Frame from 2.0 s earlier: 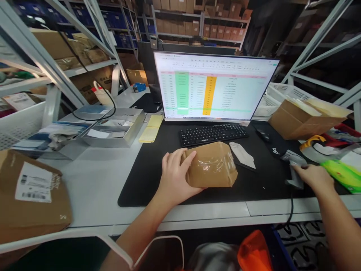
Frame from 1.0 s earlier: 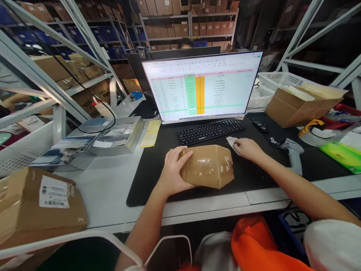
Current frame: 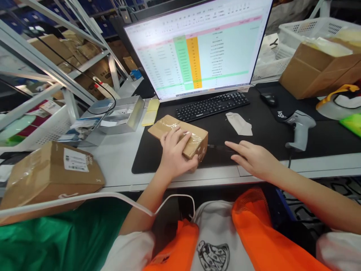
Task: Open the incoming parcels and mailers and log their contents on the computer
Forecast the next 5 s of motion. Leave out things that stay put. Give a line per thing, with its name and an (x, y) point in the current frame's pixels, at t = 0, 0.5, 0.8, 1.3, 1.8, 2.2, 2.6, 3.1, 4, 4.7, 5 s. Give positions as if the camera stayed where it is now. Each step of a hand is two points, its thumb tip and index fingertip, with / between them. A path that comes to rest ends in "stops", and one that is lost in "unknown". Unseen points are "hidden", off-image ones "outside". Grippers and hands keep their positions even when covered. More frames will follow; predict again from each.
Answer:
small taped cardboard box: (180, 139) (180, 139) (179, 137) (172, 148) (140, 146) (166, 141) (179, 135) (179, 135) (169, 141) (166, 150) (164, 150)
thin black utility knife: (221, 148) (213, 155) (214, 149) (231, 121) (160, 124) (177, 140) (198, 160) (202, 155) (199, 140) (142, 152) (134, 155)
left hand: (195, 154)/(193, 136) (193, 156)/(191, 135) (192, 155)/(191, 134) (168, 159)/(165, 143) (120, 154)/(109, 148) (137, 142)/(139, 136) (190, 161)/(181, 137) (189, 157)/(177, 140) (175, 153)/(167, 137) (171, 159)/(156, 152) (171, 158)/(158, 152)
right hand: (233, 154)/(225, 143) (223, 155)/(213, 147) (221, 152)/(213, 144) (237, 127)/(233, 123) (165, 122)/(166, 130) (189, 173)/(187, 170) (208, 166)/(204, 164) (211, 160)/(209, 158) (207, 143)/(202, 137) (168, 150)/(169, 146) (160, 152)/(166, 150)

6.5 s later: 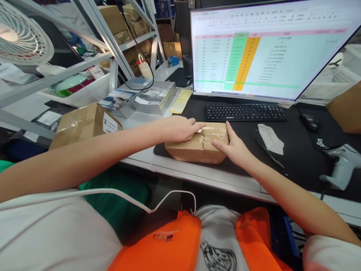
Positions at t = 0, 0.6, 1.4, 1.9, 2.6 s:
left hand: (193, 132)/(203, 125) (193, 135)/(209, 120) (195, 120)/(195, 118) (190, 134)/(200, 126) (180, 150)/(180, 148)
right hand: (212, 141)/(227, 120) (212, 141)/(224, 119) (213, 149)/(220, 143) (212, 159)/(220, 153) (210, 153)/(209, 151)

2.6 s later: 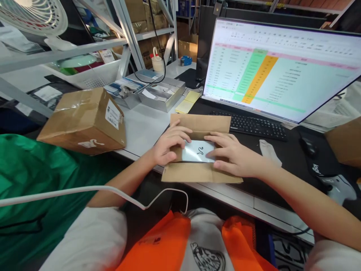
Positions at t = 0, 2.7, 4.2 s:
white product box: (198, 151) (239, 131) (251, 151)
left hand: (184, 154)/(183, 151) (199, 168)/(189, 128) (238, 144)/(229, 123)
right hand: (215, 164)/(213, 160) (238, 144)/(231, 130) (303, 196)/(310, 207)

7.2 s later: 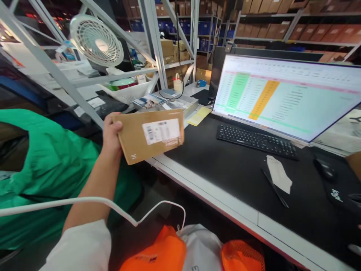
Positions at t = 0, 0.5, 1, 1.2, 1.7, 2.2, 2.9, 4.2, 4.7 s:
larger cardboard box with white shipping label: (150, 135) (235, 144) (212, 149) (213, 150) (212, 146) (209, 144) (208, 148) (203, 148) hidden
gray barcode scanner: hidden (308, 214) outside outside outside outside outside outside hidden
thin black utility knife: (275, 189) (275, 189) (275, 189) (275, 189) (275, 189) (275, 189) (277, 180) (274, 153) (205, 137)
left hand: (120, 122)/(118, 116) (233, 123)/(227, 112) (194, 136)/(198, 132) (195, 139)/(197, 136) (250, 165)/(249, 155) (243, 159)/(241, 159) (226, 167)/(227, 169) (210, 174)/(207, 175) unknown

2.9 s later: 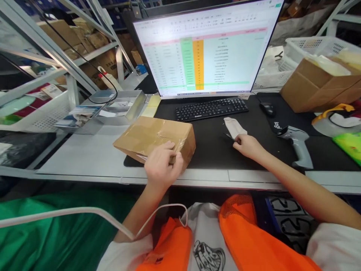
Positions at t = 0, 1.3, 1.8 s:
larger cardboard box with white shipping label: (157, 143) (149, 145) hidden
thin black utility knife: (233, 139) (221, 118) (148, 134)
left hand: (177, 154)/(176, 156) (163, 169)/(158, 173) unknown
right hand: (236, 143)/(235, 143) (225, 122)/(222, 120) (145, 132)/(152, 141)

